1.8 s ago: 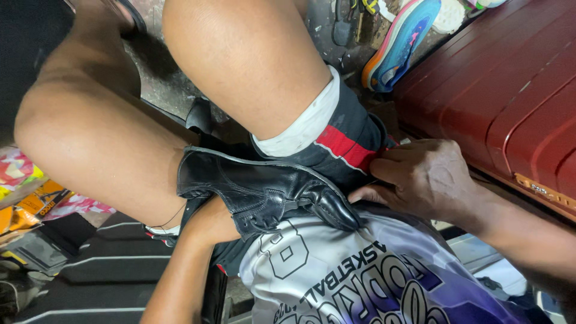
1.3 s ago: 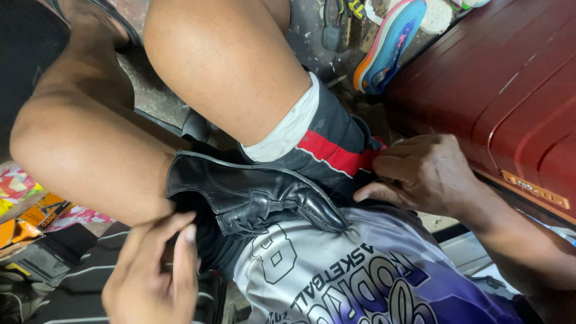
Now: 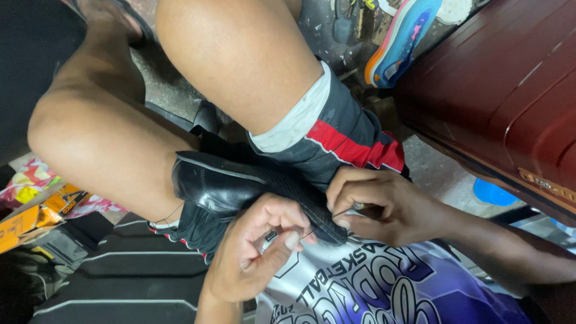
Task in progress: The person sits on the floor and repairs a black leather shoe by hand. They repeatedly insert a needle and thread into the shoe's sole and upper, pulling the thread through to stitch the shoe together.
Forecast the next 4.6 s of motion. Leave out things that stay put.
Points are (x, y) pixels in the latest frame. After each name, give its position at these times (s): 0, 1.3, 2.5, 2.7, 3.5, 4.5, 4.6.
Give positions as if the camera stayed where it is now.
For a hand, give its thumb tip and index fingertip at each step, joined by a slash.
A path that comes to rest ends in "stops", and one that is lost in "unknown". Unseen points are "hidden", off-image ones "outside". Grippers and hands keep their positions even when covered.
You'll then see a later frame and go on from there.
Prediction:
stitching awl: (360, 208) (348, 212) (373, 216) (397, 192) (366, 188) (365, 195) (366, 197)
black thread: (315, 229) (315, 223) (335, 223) (214, 219) hidden (178, 216) (171, 217)
left hand: (295, 239)/(301, 220) (338, 245)/(315, 164) (339, 228)/(332, 159) (210, 226)/(213, 220) (176, 223)/(186, 222) (228, 209)/(225, 203) (237, 209)/(228, 209)
right hand: (345, 225)/(346, 221) (331, 218)/(343, 211) (380, 229)/(349, 187) (393, 215)/(366, 167) (344, 226)/(329, 175) (345, 232)/(329, 181) (346, 232)/(330, 182)

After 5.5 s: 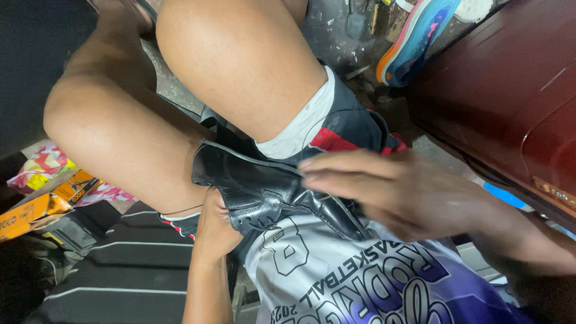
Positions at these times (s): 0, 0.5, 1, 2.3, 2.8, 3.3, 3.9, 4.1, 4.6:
black leather shoe: (272, 191) (270, 187) (270, 187) (258, 204) (264, 214) (260, 210) (233, 206) (244, 202) (247, 185)
stitching awl: (373, 193) (371, 190) (388, 153) (356, 168) (310, 266) (309, 268) (324, 212) (326, 201) (325, 193)
left hand: (267, 205)/(266, 191) (262, 203)/(261, 193) (265, 218)/(260, 185) (299, 244)/(300, 231) (269, 270)/(253, 193) (285, 257)/(257, 205) (299, 231)/(293, 207) (307, 227)/(302, 214) (315, 213)/(300, 193)
right hand: (371, 190)/(310, 173) (375, 205)/(380, 196) (390, 165)/(384, 182) (360, 168)/(332, 177) (346, 265)/(311, 258) (352, 271)/(308, 261) (369, 225)/(318, 202) (363, 208)/(322, 191) (352, 205)/(327, 194)

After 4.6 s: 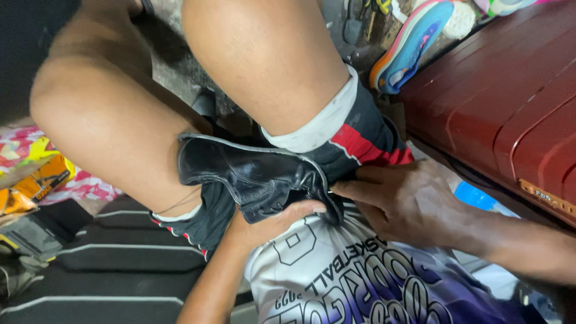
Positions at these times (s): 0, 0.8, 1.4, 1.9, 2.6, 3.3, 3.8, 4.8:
black leather shoe: (259, 180) (257, 188) (255, 191) (255, 196) (274, 189) (273, 191) (271, 187) (269, 196)
stitching awl: (333, 191) hidden hidden hidden (369, 189) (366, 194) (361, 190) hidden
black thread: (183, 201) (183, 201) hidden hidden hidden hidden hidden (172, 216)
left hand: (323, 211)/(307, 191) (325, 216)/(316, 196) (314, 238)/(308, 207) (285, 246)/(272, 210) (225, 223)/(199, 214) (186, 248)/(185, 250) (254, 209)/(256, 198) (280, 213)/(280, 206)
right hand: (359, 204)/(336, 192) (366, 212)/(344, 194) (358, 206)/(347, 199) (353, 197)/(350, 192) (377, 197)/(361, 189) (385, 197)/(367, 190) (381, 190)/(356, 184) (378, 222)/(347, 192)

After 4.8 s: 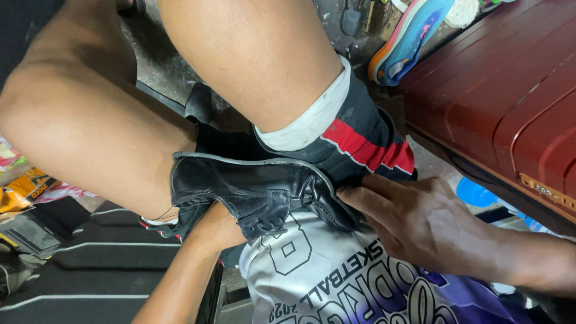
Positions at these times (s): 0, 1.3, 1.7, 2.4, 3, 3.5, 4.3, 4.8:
black leather shoe: (263, 192) (257, 181) (256, 183) (249, 183) (246, 187) (247, 187) (253, 190) (253, 189)
stitching awl: hidden hidden hidden hidden (358, 210) (381, 201) (401, 142) hidden
black thread: (164, 214) (164, 210) (166, 212) (166, 214) (342, 224) (335, 226) (352, 219) (342, 205)
left hand: (275, 208)/(275, 201) (261, 208)/(265, 187) (261, 202)/(254, 178) (364, 193)/(359, 181) (321, 216)/(326, 197) (297, 246)/(311, 197) (348, 247)/(324, 164) (349, 244)/(323, 157)
right hand: (374, 219)/(341, 188) (343, 195)/(387, 180) (364, 175)/(405, 160) (370, 196)/(412, 174) (346, 207)/(336, 196) (361, 226)/(364, 223) (372, 156)/(382, 136) (384, 157)/(369, 144)

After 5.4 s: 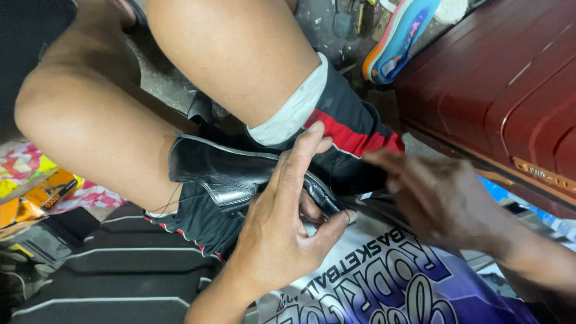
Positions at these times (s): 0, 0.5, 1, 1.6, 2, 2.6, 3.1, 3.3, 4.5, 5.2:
black leather shoe: (252, 178) (260, 184) (266, 181) (264, 178) (255, 179) (258, 178) (261, 182) (259, 187) (260, 187) (258, 179)
stitching awl: hidden (384, 171) (363, 183) (363, 184) (358, 182) (359, 179) (360, 180) (367, 190) (360, 139) (343, 129)
black thread: (345, 214) (225, 211) (212, 210) (199, 209) (192, 208) (209, 221) (222, 209) (166, 206) (171, 204) (165, 204)
left hand: (345, 224)/(310, 121) (189, 203)/(195, 190) (199, 204)/(196, 214) (158, 221)/(176, 220) (149, 214)/(131, 239) (146, 213)/(153, 204) (257, 202)/(259, 186) (258, 199)/(249, 180) (255, 211)/(246, 179) (221, 225)/(233, 182)
right hand: (396, 186)/(375, 153) (380, 183)/(356, 147) (343, 214)/(333, 165) (344, 216)/(333, 167) (332, 217)/(319, 169) (336, 217)/(322, 167) (336, 221)/(320, 170) (359, 233)/(340, 157) (359, 145)/(362, 168) (336, 133)/(343, 153)

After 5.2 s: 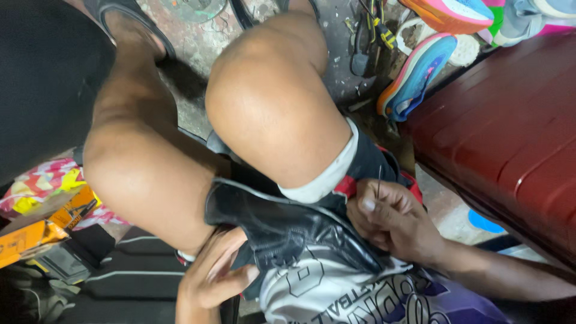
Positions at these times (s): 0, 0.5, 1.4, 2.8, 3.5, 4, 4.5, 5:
black leather shoe: (286, 227) (277, 229) (274, 238) (279, 236) (274, 236) (280, 227) (276, 232) (268, 249)
stitching awl: (376, 193) (382, 237) (337, 309) (361, 254) hidden hidden hidden hidden
left hand: (252, 275)/(263, 231) (326, 279)/(332, 261) (301, 262)/(281, 229) (336, 276)/(321, 251) (336, 278)/(312, 262) (335, 272)/(328, 241) (332, 289)/(325, 265) (327, 290)/(321, 270)
right hand: (370, 198)/(374, 215) (397, 219)/(376, 245) (389, 316)/(356, 314) (387, 259)/(353, 248) (380, 253)/(356, 243) (368, 269)/(349, 252) (369, 277)/(358, 273) (375, 269)/(365, 268)

